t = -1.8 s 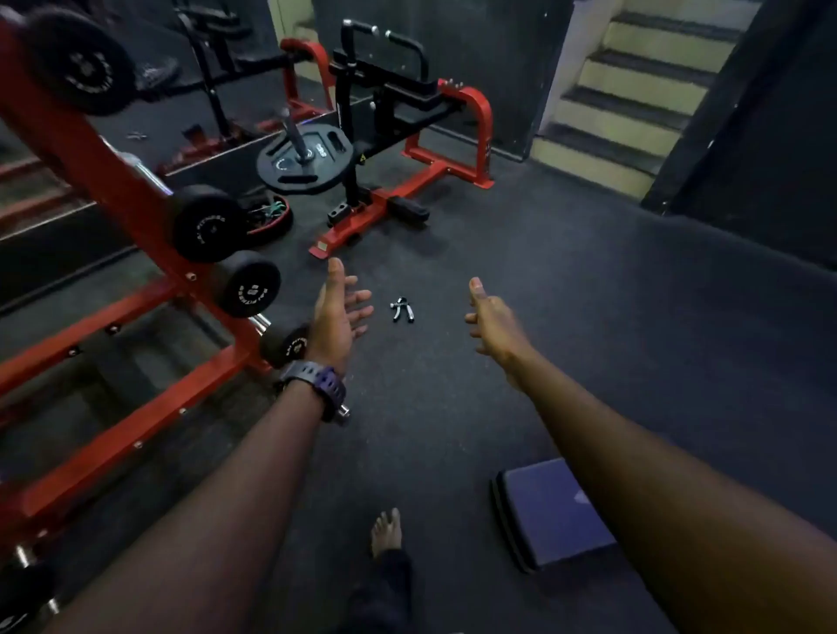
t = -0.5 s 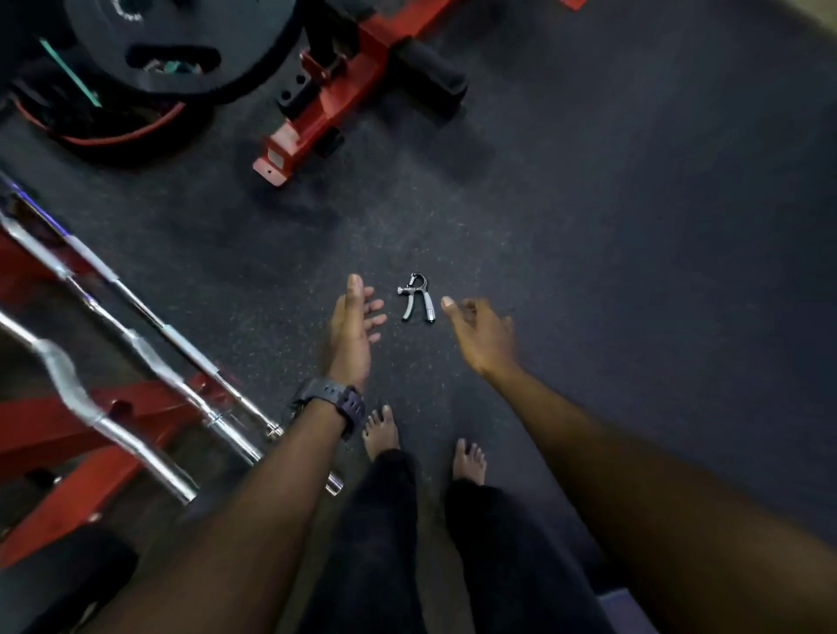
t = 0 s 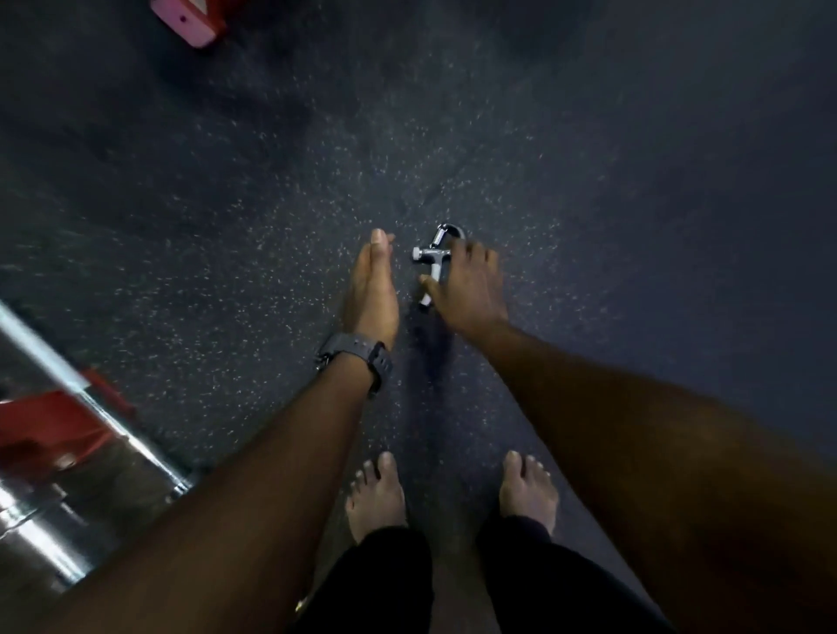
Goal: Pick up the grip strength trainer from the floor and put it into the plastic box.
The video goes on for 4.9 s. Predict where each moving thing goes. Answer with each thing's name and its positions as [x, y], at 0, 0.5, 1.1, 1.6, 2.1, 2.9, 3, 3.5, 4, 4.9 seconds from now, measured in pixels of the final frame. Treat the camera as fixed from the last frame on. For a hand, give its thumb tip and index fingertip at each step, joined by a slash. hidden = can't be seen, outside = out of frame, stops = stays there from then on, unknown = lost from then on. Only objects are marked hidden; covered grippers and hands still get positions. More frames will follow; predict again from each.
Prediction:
left hand: [378, 225]/[393, 231] [345, 186]/[371, 196] unknown
right hand: [426, 276]/[456, 244] [425, 257]/[456, 217] unknown

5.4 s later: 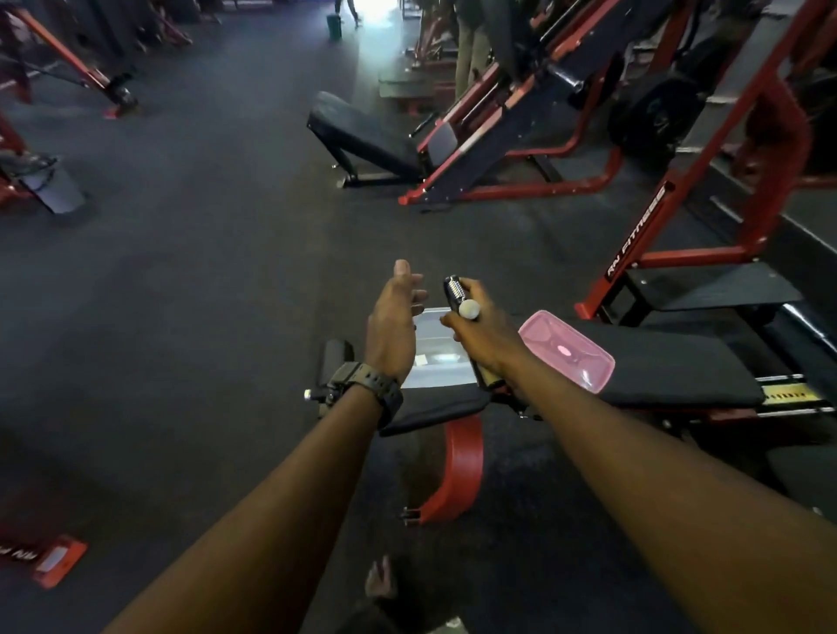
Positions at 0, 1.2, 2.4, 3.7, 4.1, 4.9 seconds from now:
grey and black grip trainer: [467, 324] [427, 374] hidden hidden hidden hidden
left hand: [403, 258]/[433, 274] [402, 289]/[416, 304] [629, 184]/[641, 219] outside outside outside
right hand: [438, 316]/[446, 282] [432, 370]/[420, 348] [692, 255]/[674, 269] outside outside outside

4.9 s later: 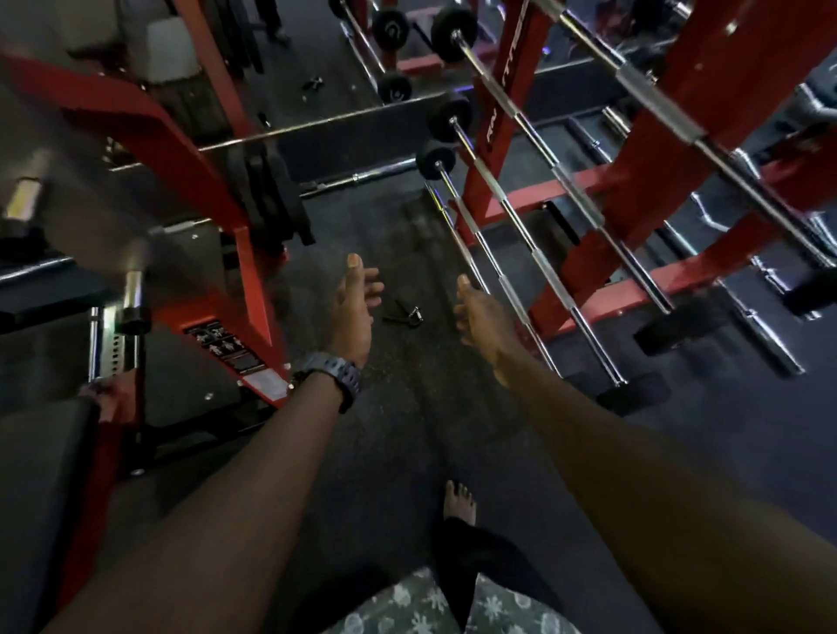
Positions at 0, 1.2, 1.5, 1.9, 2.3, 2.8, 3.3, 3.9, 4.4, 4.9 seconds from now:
black grip trainer: [407, 315] [401, 311] [399, 301] [388, 201] outside hidden hidden hidden hidden hidden
left hand: [355, 254]/[386, 267] [386, 290]/[392, 296] [379, 280]/[385, 285] [360, 171]/[369, 186] outside unknown
right hand: [459, 270]/[448, 303] [396, 325]/[397, 302] [395, 310]/[400, 291] [375, 193]/[388, 195] outside unknown

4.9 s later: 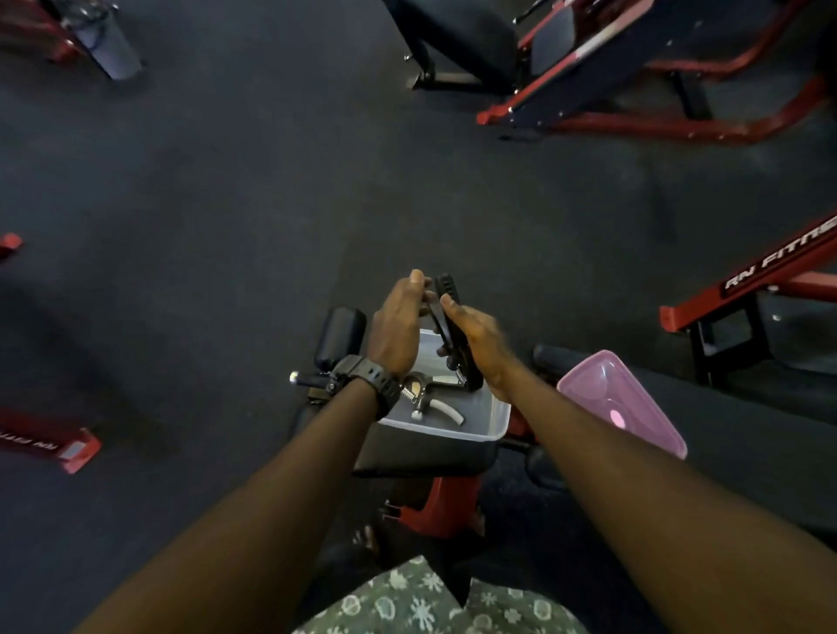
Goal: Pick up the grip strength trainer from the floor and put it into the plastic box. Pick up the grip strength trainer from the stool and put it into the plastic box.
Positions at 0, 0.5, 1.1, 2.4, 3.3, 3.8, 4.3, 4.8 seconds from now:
black grip trainer: [452, 332] [455, 343] [428, 337] [422, 374] [425, 386] [425, 386] hidden hidden
left hand: [420, 272]/[443, 287] [441, 335]/[462, 286] [409, 349]/[399, 353] [375, 313]/[385, 325] [402, 302]/[413, 320] [333, 249]/[350, 272] outside unknown
right hand: [442, 300]/[431, 321] [458, 294]/[432, 332] [489, 303]/[471, 324] [438, 400]/[435, 390] [438, 331]/[444, 349] [375, 264]/[385, 285] outside unknown

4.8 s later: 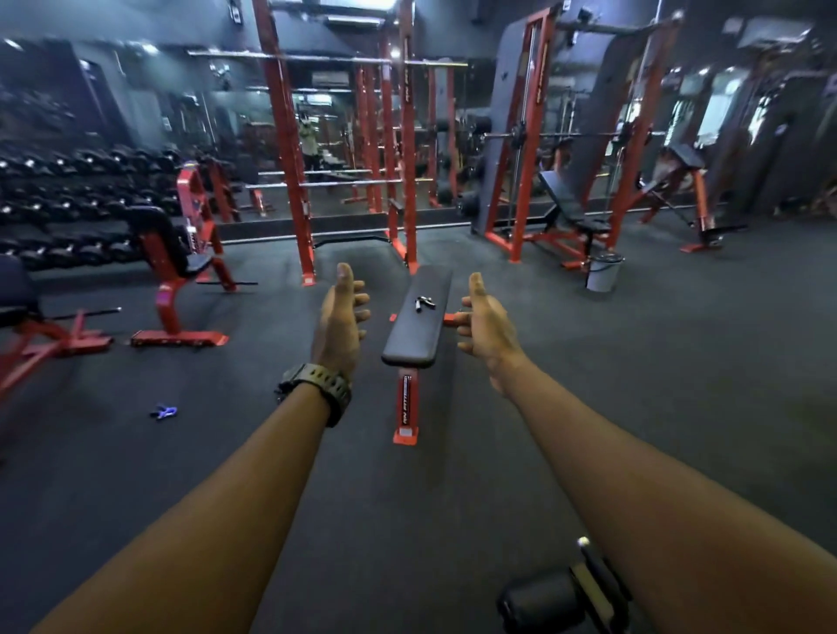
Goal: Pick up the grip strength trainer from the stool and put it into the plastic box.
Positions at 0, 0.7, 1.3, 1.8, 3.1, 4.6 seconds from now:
grey and black grip trainer: [424, 303] [424, 303] [424, 303] [424, 303] [421, 299] [391, 207]
left hand: [344, 271]/[371, 285] [377, 214]/[391, 228] [344, 204]/[358, 217] [370, 210]/[379, 221] [402, 266]/[408, 276] [376, 136]/[390, 153]
right hand: [473, 276]/[459, 306] [446, 221]/[437, 248] [401, 220]/[396, 237] [398, 222]/[398, 243] [415, 300]/[424, 296] [374, 167]/[388, 176]

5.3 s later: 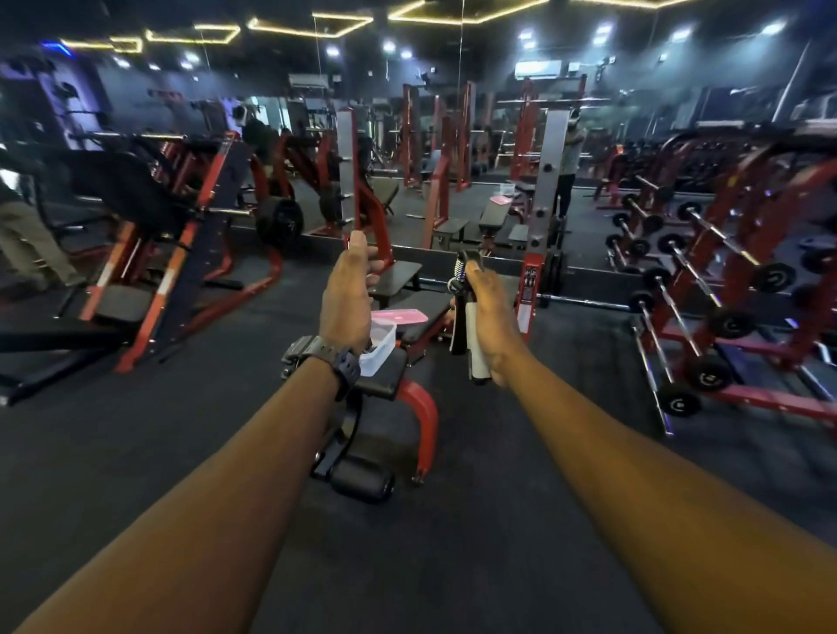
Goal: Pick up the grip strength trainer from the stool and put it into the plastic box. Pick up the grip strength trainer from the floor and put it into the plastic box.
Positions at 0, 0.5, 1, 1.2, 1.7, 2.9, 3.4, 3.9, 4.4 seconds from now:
grey and black grip trainer: [467, 314] [452, 296] [424, 281] [403, 279] [382, 280] [367, 326] [371, 322] [371, 322] hidden
left hand: [359, 234]/[388, 252] [400, 245]/[413, 259] [379, 254]/[388, 264] [365, 255]/[373, 267] [351, 263]/[355, 275] [343, 303]/[345, 313] [338, 289]/[338, 304] [327, 250]/[321, 266] [449, 185]/[420, 209]
right hand: [470, 269]/[458, 274] [446, 260]/[438, 272] [412, 259]/[408, 269] [390, 263]/[389, 273] [367, 277]/[365, 290] [363, 337]/[353, 341] [343, 321]/[341, 326] [311, 265]/[318, 276] [400, 184]/[403, 211]

